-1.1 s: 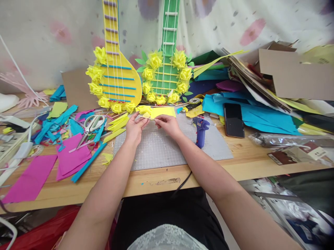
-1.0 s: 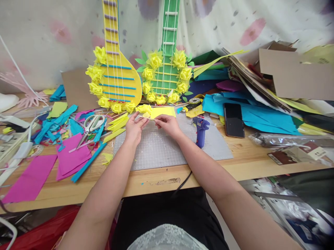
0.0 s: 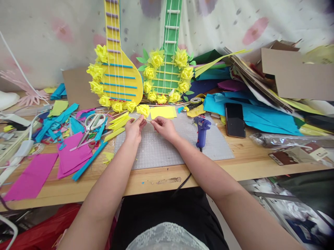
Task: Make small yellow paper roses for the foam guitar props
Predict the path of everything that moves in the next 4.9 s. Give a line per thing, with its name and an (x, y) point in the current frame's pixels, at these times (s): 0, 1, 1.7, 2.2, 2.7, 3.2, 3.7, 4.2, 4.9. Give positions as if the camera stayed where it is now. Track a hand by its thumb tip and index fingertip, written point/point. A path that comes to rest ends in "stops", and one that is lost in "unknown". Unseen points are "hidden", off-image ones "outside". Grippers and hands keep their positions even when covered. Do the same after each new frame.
left hand: (144, 115)/(135, 118) (145, 117)/(135, 117) (147, 117)/(139, 116) (145, 118)/(142, 118) (143, 116)/(140, 116) (143, 116)/(141, 117) (146, 118)/(140, 117) (145, 117)/(136, 119) (142, 117)/(134, 119)
right hand: (151, 121)/(153, 125) (153, 119)/(154, 119) (156, 117)/(157, 124) (154, 120)/(155, 121) (154, 121)/(155, 123) (154, 121)/(155, 124) (154, 121)/(155, 122) (153, 123)/(155, 124) (150, 122)/(154, 124)

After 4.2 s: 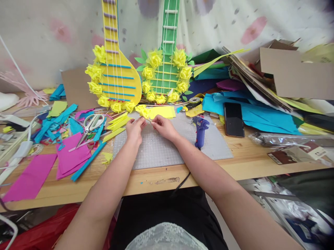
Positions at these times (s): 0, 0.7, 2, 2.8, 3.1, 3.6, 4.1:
small yellow paper rose: (143, 111) (142, 112) (142, 112) (129, 115) (139, 116) (143, 117) (142, 115)
thin wooden stick: (148, 121) (147, 121) (150, 118) (153, 117) (165, 118) (161, 111) (161, 115)
left hand: (144, 117)/(134, 119) (141, 117)/(133, 119) (143, 113)/(137, 114) (131, 112)/(128, 113) (142, 115)/(135, 113) (148, 118)/(139, 110) (139, 117)/(134, 110)
right hand: (151, 123)/(153, 124) (148, 122)/(152, 124) (153, 117)/(155, 121) (155, 117)/(157, 119) (167, 109)/(168, 109) (162, 112)/(162, 113) (159, 115)/(158, 116)

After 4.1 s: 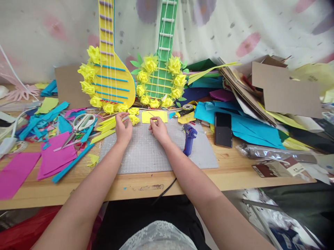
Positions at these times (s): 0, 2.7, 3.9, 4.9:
folded pale yellow paper piece: (47, 105) (124, 118) (124, 118) (140, 133)
left hand: (130, 121)/(126, 114) (123, 115)/(121, 113) (119, 122)/(111, 113) (140, 136)/(140, 129)
right hand: (151, 120)/(150, 121) (148, 119)/(147, 119) (153, 124)/(152, 125) (160, 115)/(160, 116)

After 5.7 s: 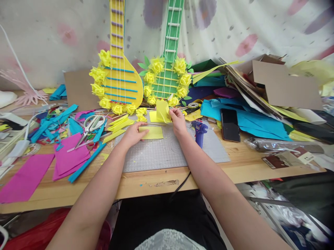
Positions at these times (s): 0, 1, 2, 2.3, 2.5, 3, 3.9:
thin wooden stick: (161, 125) hidden (128, 120) (128, 123) (128, 125) (128, 130) hidden
folded pale yellow paper piece: (151, 132) (152, 134) (152, 134) (152, 134) (152, 134) (153, 134) (129, 124)
yellow paper square: (163, 111) (157, 112) (172, 115) (171, 115) (169, 115) (172, 116) (173, 117)
left hand: (150, 132)/(148, 125) (154, 117)/(153, 112) (131, 122)/(130, 116) unknown
right hand: (170, 110)/(170, 112) (158, 120)/(157, 113) (170, 116)/(172, 113) (169, 116)/(170, 113) (167, 116)/(167, 112) (169, 116)/(169, 112) (169, 116)/(170, 113)

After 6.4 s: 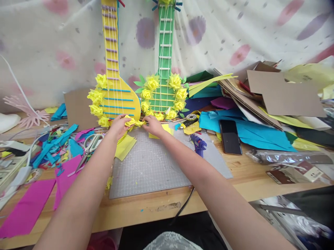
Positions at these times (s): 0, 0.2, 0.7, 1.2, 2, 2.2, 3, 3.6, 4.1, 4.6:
small yellow paper rose: (130, 124) (133, 115) (134, 116) (133, 116) (137, 130) stops
small yellow paper rose: (139, 124) (145, 111) (139, 105) (136, 105) (144, 125) stops
folded pale yellow paper piece: (125, 147) (125, 147) (125, 147) (125, 147) (125, 147) (125, 147) (128, 144) (154, 138) (123, 127) (104, 142)
left hand: (132, 118)/(129, 114) (138, 115)/(132, 108) (138, 118)/(128, 106) (136, 117)/(127, 106) (138, 126)/(134, 117) (130, 124)/(128, 116) (127, 143)/(123, 142) (146, 135)/(143, 133) (120, 134)/(113, 127) (103, 142)/(95, 133)
right hand: (144, 124)/(142, 122) (147, 112)/(148, 113) (142, 106)/(145, 106) (139, 105)/(142, 104) (149, 124)/(150, 124) (155, 125)/(155, 124) (155, 137)/(154, 135) (161, 133)/(163, 129) (165, 136)/(164, 132) (166, 133)/(164, 130)

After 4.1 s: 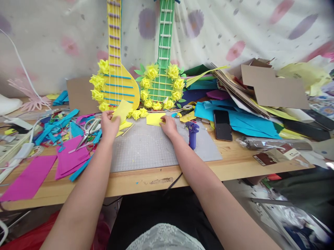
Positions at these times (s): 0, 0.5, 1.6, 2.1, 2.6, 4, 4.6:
folded pale yellow paper piece: (122, 111) (103, 124) (99, 126) stops
left hand: (119, 117)/(113, 111) (103, 124)/(96, 115) (139, 130)/(138, 125) (140, 130)/(137, 124) (141, 130)/(139, 128) (142, 132)/(139, 127) (141, 132)/(141, 125)
right hand: (162, 123)/(161, 120) (163, 120)/(161, 117) (157, 129)/(157, 123) (155, 128)/(158, 124) (155, 128)/(156, 126) (151, 130)/(149, 128) (152, 131)/(149, 126)

